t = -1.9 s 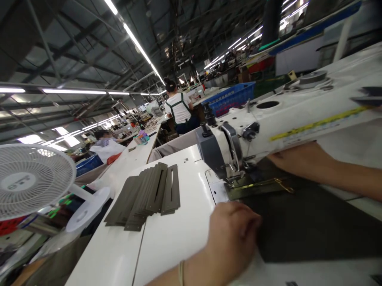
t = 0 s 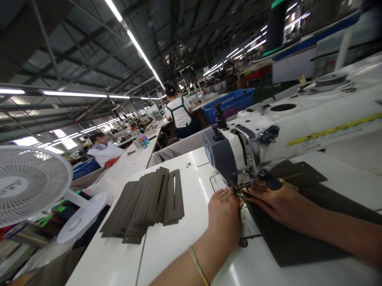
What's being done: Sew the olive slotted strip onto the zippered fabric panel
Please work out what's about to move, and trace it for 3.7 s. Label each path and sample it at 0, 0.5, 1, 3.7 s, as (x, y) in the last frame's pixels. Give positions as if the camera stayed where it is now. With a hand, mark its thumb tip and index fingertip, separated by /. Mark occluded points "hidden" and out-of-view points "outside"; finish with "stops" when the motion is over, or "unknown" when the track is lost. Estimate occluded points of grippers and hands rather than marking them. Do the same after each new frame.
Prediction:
left hand: (240, 200)/(243, 202) (239, 200)/(242, 204) (239, 202)/(242, 206) (176, 212)/(180, 209)

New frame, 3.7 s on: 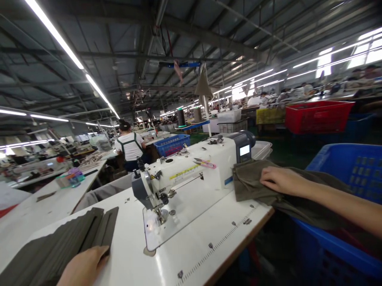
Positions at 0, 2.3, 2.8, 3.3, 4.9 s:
olive fabric panel with gold zipper: (263, 181) (201, 260) (198, 240) stops
olive slotted strip: (106, 234) (130, 260) stops
left hand: (102, 256)/(108, 254) outside/(173, 250) outside/(174, 234) (187, 284)/(173, 234) (181, 276)/(175, 277)
right hand: (261, 180)/(263, 185) (169, 226)/(170, 227) (193, 223)/(201, 225) (202, 219)/(211, 226) (181, 241)/(171, 229)

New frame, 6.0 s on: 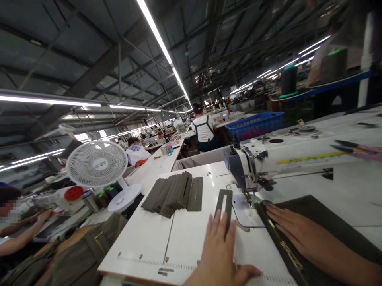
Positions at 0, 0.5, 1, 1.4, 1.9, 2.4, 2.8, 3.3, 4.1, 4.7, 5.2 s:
olive fabric panel with gold zipper: (310, 238) (303, 225) (302, 224) (316, 245) (312, 238) (311, 234) (316, 236) (313, 240) (309, 236) (315, 242) (316, 241)
olive slotted strip: (223, 211) (234, 220) (249, 231) (264, 243) (276, 236) (266, 229) (267, 230) (265, 232) (260, 228) (275, 240) (278, 242)
right hand: (277, 225)/(262, 213) (284, 238)/(267, 218) (280, 232)/(264, 214) (281, 240)/(264, 219) (281, 236)/(261, 209) (269, 227)/(262, 205) (271, 226)/(265, 203) (273, 227)/(267, 213) (268, 223)/(263, 206) (276, 232)/(259, 209) (285, 236)/(263, 212)

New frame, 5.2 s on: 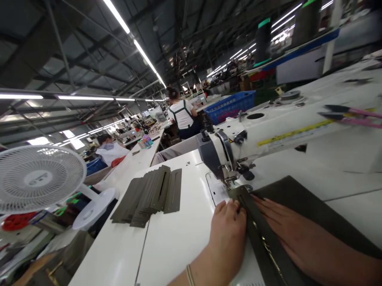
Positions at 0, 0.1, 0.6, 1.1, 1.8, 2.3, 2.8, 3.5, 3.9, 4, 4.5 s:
olive fabric panel with gold zipper: (298, 229) (297, 226) (281, 210) (286, 213) (282, 212) (289, 217) (291, 216) (276, 198) (270, 189) stops
olive slotted strip: (261, 238) (260, 237) (252, 221) (255, 226) (252, 224) (253, 220) (254, 217) (244, 202) (239, 193) (238, 192) (236, 191)
left hand: (244, 217)/(246, 211) (242, 216)/(245, 211) (239, 208)/(240, 203) (238, 207)/(240, 203) (235, 208)/(237, 204) (235, 210)/(239, 201) (242, 220)/(243, 214) (241, 211)/(240, 204) (233, 202)/(233, 198) (232, 203)/(233, 198) (236, 208)/(236, 203)
right hand: (267, 227)/(243, 206) (266, 225)/(242, 205) (257, 212)/(239, 192) (259, 213)/(238, 193) (254, 209)/(234, 192) (281, 266)/(248, 255) (283, 273)/(252, 256) (271, 230)/(250, 234) (262, 218)/(243, 220) (260, 216)/(243, 219) (244, 199)/(241, 203)

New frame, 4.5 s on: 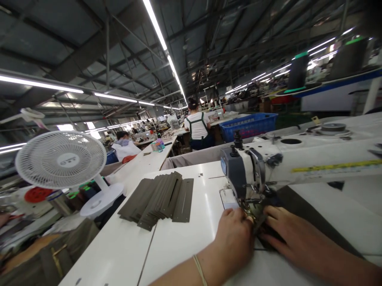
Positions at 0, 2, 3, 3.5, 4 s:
olive fabric panel with gold zipper: (295, 221) (301, 219) (299, 219) (292, 209) (287, 209)
olive slotted strip: (255, 214) (265, 223) (261, 220) (259, 211) (255, 213)
left hand: (253, 234)/(253, 228) (256, 227)/(259, 231) (258, 239)/(263, 235) (251, 224)/(254, 226) (255, 230)/(251, 222)
right hand: (266, 226)/(261, 229) (255, 201)/(263, 206) (276, 246)/(269, 255) (268, 226)/(262, 237) (273, 222)/(261, 217)

